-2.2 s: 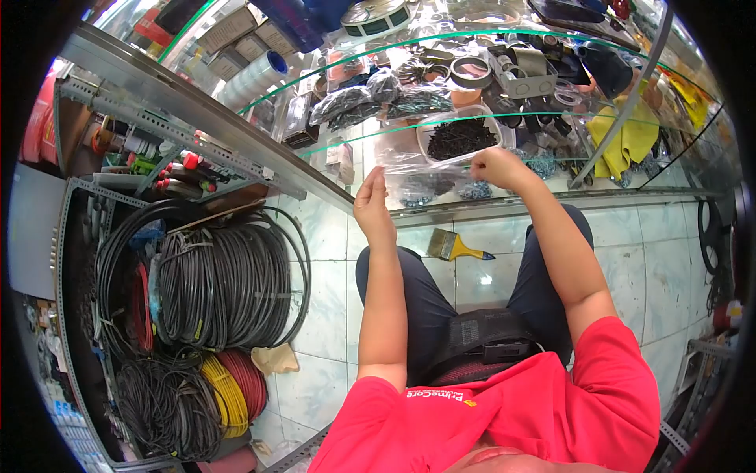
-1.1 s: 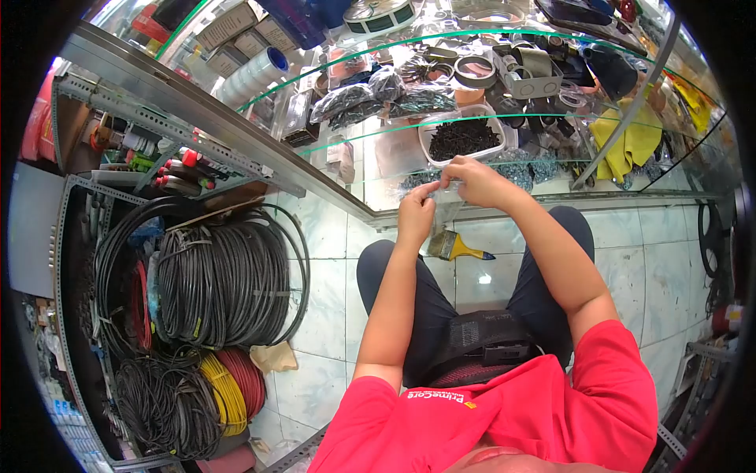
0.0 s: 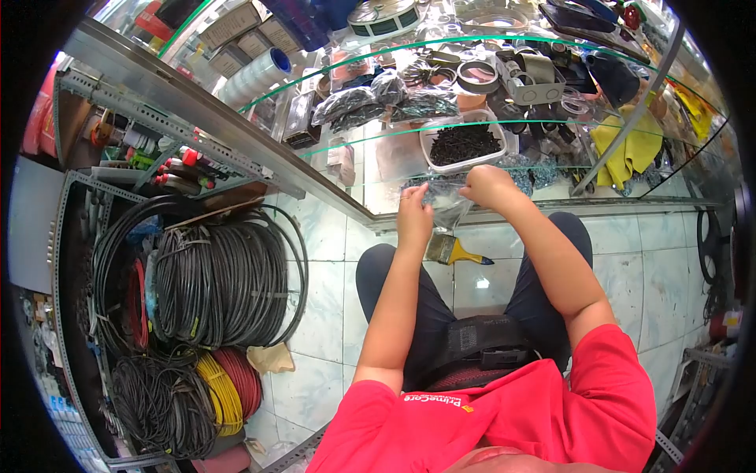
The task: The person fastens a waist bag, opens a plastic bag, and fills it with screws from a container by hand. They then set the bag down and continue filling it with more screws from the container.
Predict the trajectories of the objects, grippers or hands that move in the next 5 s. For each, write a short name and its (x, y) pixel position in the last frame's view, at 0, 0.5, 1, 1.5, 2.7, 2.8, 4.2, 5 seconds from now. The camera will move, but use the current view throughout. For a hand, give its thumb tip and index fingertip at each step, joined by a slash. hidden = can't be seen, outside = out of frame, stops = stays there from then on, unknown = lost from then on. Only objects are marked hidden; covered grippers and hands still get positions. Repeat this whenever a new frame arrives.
right hand: (465, 194)/(476, 195) (468, 140)/(469, 134) (456, 134)/(456, 134) (448, 146)/(447, 142) (449, 145)/(449, 141) (449, 145)/(449, 142) (467, 142)/(460, 136) (462, 152)/(461, 143)

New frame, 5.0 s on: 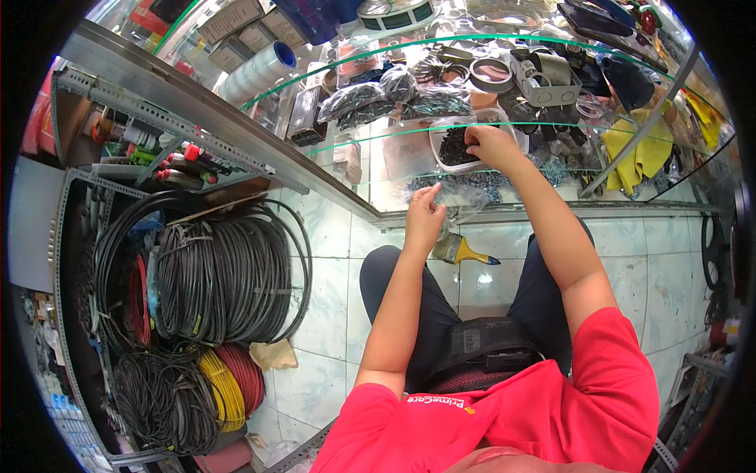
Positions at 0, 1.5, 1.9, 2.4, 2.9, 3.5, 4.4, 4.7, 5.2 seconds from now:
pinch of black screws: hidden (469, 139) (454, 193) hidden hidden hidden hidden hidden hidden
pinch of black screws: hidden hidden hidden hidden hidden hidden (499, 137) (456, 181) hidden
right hand: (472, 153)/(471, 143) (471, 142)/(473, 136) (454, 189)/(452, 183) (479, 194)/(472, 194) (502, 127)/(498, 121) (495, 128)/(497, 121) (491, 124)/(490, 121) (465, 180)/(461, 176) (493, 127)/(489, 122)

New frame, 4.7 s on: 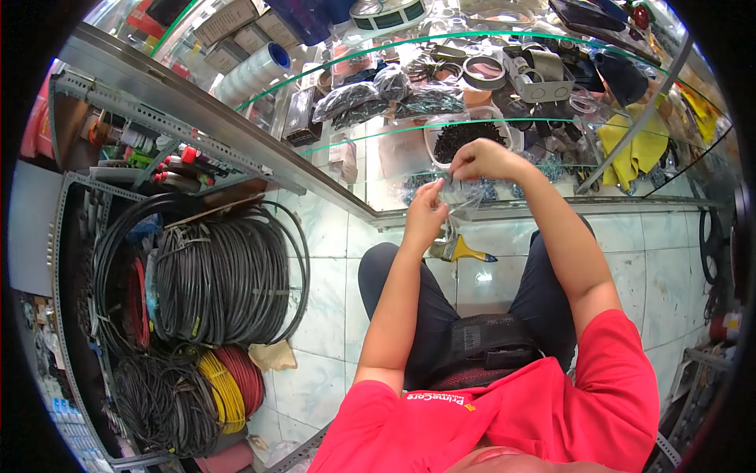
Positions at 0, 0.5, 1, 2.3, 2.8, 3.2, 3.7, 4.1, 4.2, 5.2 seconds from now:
right hand: (459, 177)/(455, 174) (487, 124)/(484, 119) (477, 126)/(479, 123) (453, 154)/(455, 148) (449, 198)/(448, 193) (464, 165)/(456, 163) (484, 139)/(487, 137) (501, 107)/(497, 110) (496, 115)/(493, 117) (491, 125)/(493, 121)

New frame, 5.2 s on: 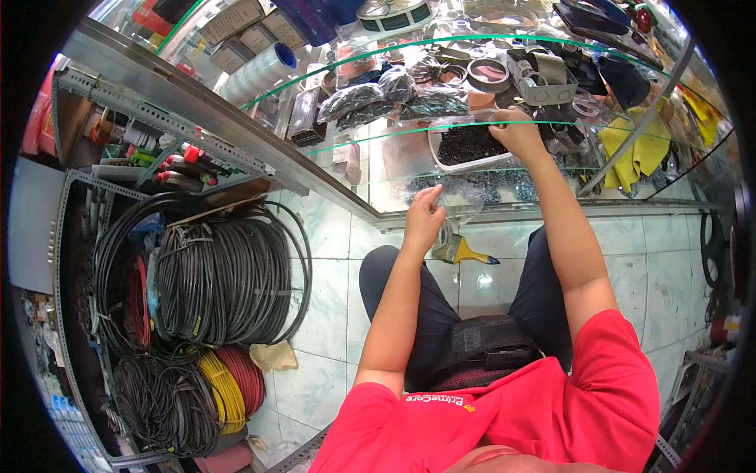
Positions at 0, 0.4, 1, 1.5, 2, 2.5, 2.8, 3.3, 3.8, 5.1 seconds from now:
right hand: (495, 128)/(496, 123) (461, 173)/(462, 168) (485, 148)/(471, 141) (493, 155)/(494, 150) (485, 158)/(491, 150) (491, 155)/(489, 152) (488, 157)/(486, 151) (479, 159)/(479, 154) (478, 163)/(478, 158) (481, 140)/(487, 135)

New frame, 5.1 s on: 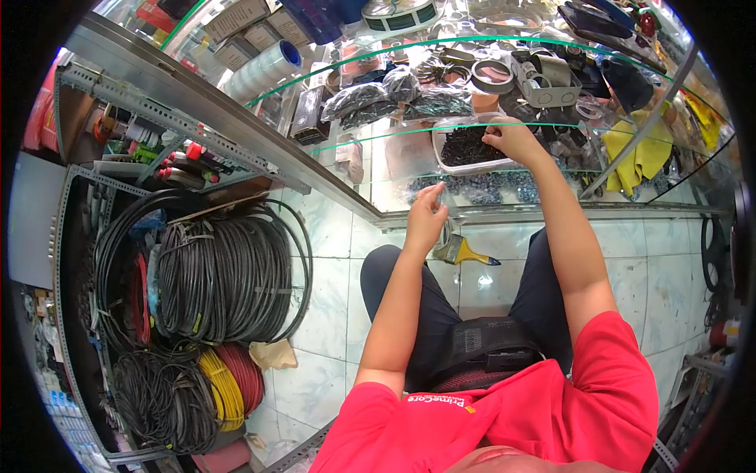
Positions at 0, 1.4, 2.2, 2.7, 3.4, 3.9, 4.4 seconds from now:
right hand: (485, 141)/(490, 136) (462, 188)/(454, 185) (490, 134)/(488, 132) (496, 140)/(489, 136) (488, 144)/(490, 140) (492, 116)/(487, 115) (471, 147)/(477, 144)

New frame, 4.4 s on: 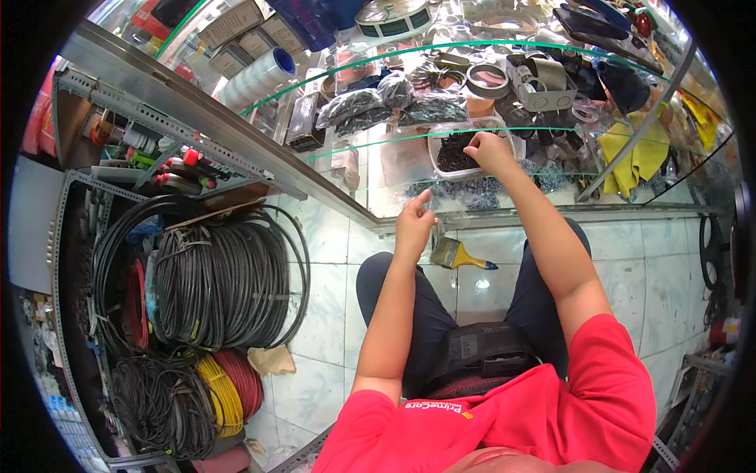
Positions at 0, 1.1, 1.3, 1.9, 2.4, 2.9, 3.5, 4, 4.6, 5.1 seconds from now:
right hand: (467, 152)/(473, 149) (503, 138)/(499, 136) (503, 136)/(503, 132) (487, 136)/(495, 133) (496, 121)/(498, 123) (490, 127)/(495, 125) (452, 210)/(450, 203) (505, 135)/(502, 128) (484, 137)/(485, 125) (478, 143)/(480, 136)

